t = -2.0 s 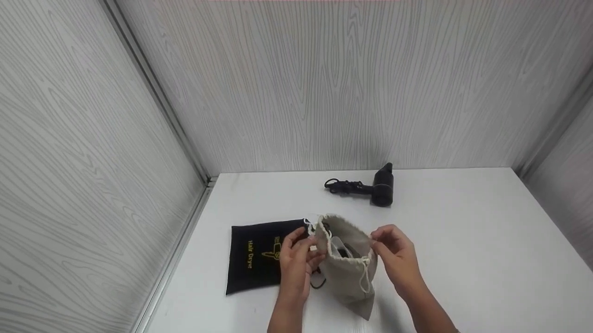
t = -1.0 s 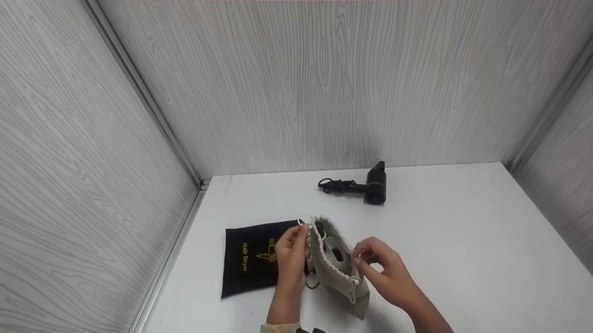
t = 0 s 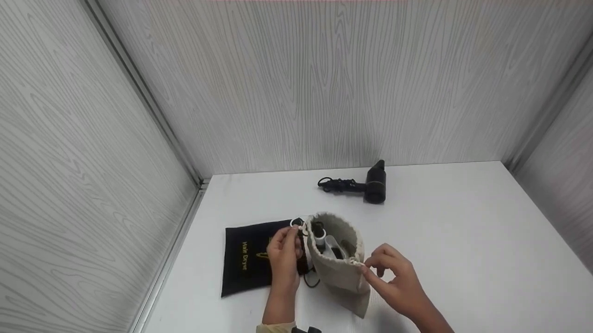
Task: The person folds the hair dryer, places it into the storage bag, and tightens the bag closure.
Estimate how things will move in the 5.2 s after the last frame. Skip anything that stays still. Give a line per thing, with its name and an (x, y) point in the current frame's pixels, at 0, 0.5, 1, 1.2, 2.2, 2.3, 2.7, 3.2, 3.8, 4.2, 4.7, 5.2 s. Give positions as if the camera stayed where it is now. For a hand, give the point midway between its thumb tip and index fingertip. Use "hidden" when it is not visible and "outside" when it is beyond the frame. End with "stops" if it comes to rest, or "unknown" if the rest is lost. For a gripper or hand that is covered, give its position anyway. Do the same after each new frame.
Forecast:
beige drawstring bag: (339, 268) (342, 266) (343, 263) (343, 262) (348, 263) (346, 263) (354, 260) (372, 255) (381, 242) stops
left hand: (294, 224) (278, 226) (264, 229) (261, 228) (232, 222) (231, 221) (252, 215) (271, 223) (263, 225) (263, 226) (268, 225) (269, 222)
right hand: (357, 265) (389, 257) (414, 249) (421, 247) (495, 232) (497, 233) (521, 237) (535, 243) (504, 234) (486, 227) (466, 217) (448, 207)

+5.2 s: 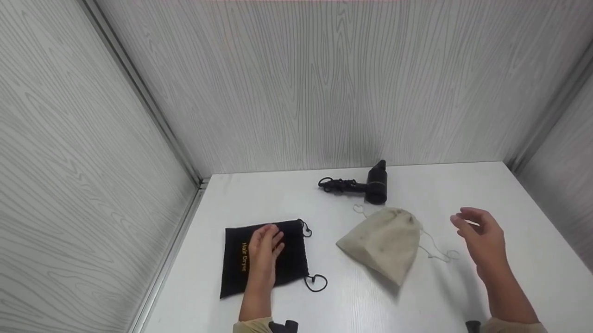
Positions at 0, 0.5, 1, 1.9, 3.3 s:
left hand: (271, 222) (265, 226) (270, 224) (287, 212) (320, 204)
right hand: (452, 208) (442, 203) (433, 204) (417, 197) (403, 179)

